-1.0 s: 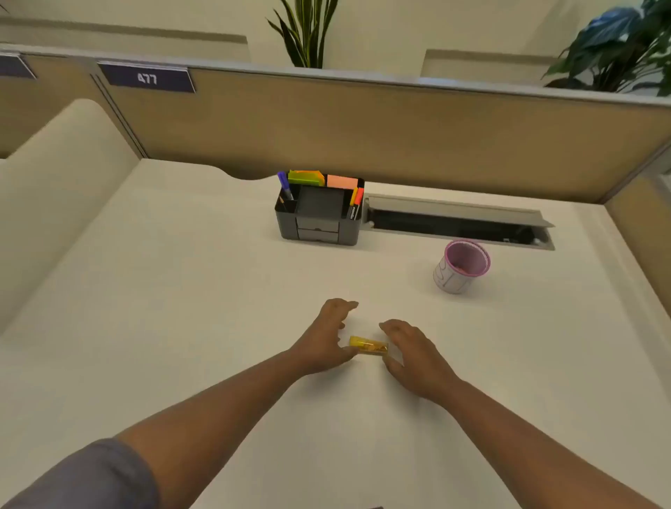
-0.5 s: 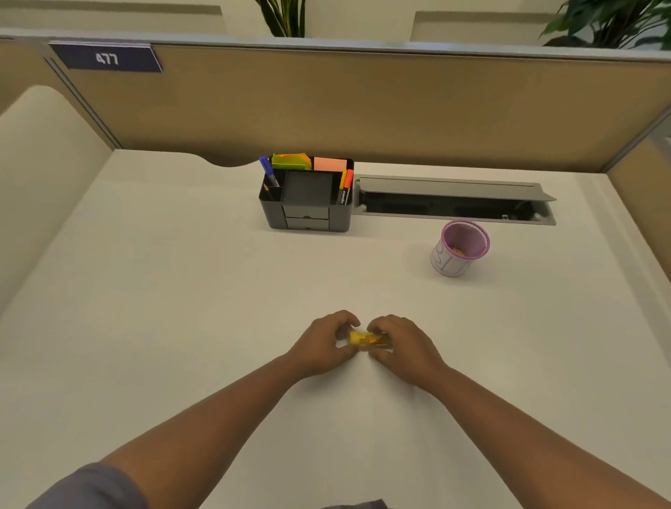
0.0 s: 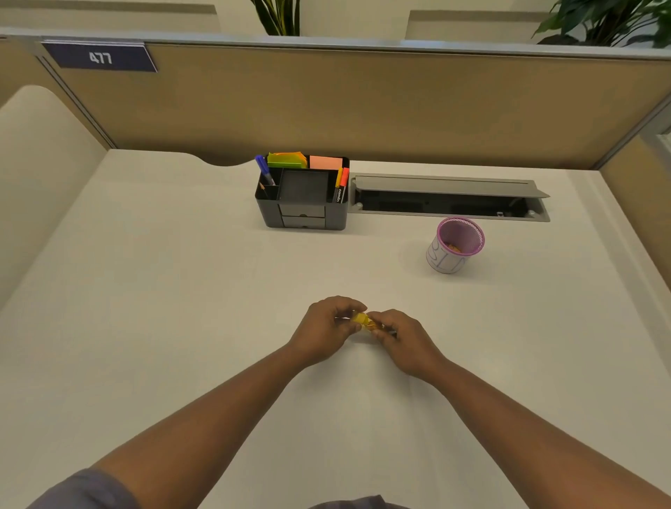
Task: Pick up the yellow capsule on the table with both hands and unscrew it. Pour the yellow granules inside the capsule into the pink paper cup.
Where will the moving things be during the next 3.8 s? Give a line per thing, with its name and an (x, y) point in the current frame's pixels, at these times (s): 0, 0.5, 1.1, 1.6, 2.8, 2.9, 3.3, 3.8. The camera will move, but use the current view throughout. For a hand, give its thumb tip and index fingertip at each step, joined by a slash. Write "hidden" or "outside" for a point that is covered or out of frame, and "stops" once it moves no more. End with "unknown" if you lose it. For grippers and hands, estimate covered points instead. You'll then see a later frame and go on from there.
translucent yellow capsule tube: (372, 324) (373, 324) (375, 321) (431, 265) (472, 244) (473, 241) (480, 225) (483, 224)
yellow capsule cap: (360, 319) (359, 318) (356, 309) (360, 302) (373, 283) stops
left hand: (355, 325)/(363, 309) (354, 324)/(361, 310) (357, 319)/(362, 306) (360, 308)/(364, 300) (369, 285)/(376, 284) stops
right hand: (375, 330)/(366, 317) (375, 331)/(367, 319) (380, 332)/(374, 320) (433, 277)/(435, 260) (471, 242)/(477, 231) (470, 241)/(477, 231) (474, 227)/(489, 206) (482, 230)/(498, 209)

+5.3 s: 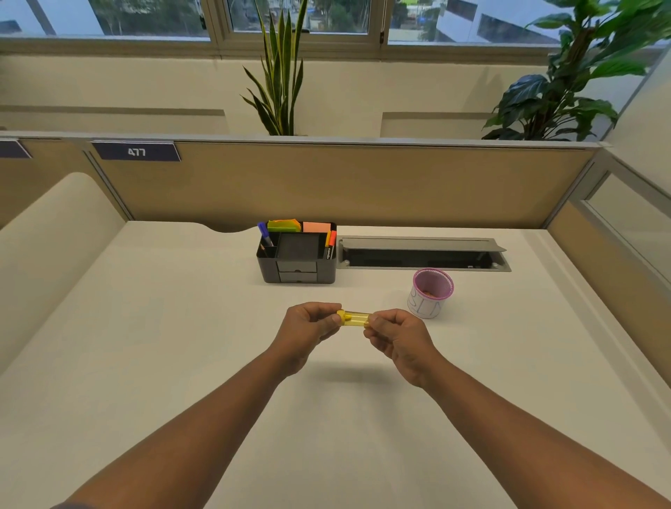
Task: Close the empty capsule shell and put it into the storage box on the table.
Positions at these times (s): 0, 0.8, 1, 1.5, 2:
translucent yellow capsule tube: (356, 319) (343, 321) (336, 296) (306, 250) (299, 247)
yellow capsule cap: (342, 317) (332, 310) (326, 289) (296, 247) (288, 246)
left hand: (338, 320)/(342, 310) (329, 314)/(332, 305) (308, 321)/(312, 316) (296, 308)/(300, 306) (303, 306)/(303, 308)
right hand: (373, 320)/(369, 316) (354, 333)/(353, 327) (347, 304)/(346, 301) (316, 253)/(314, 250) (308, 251)/(307, 241)

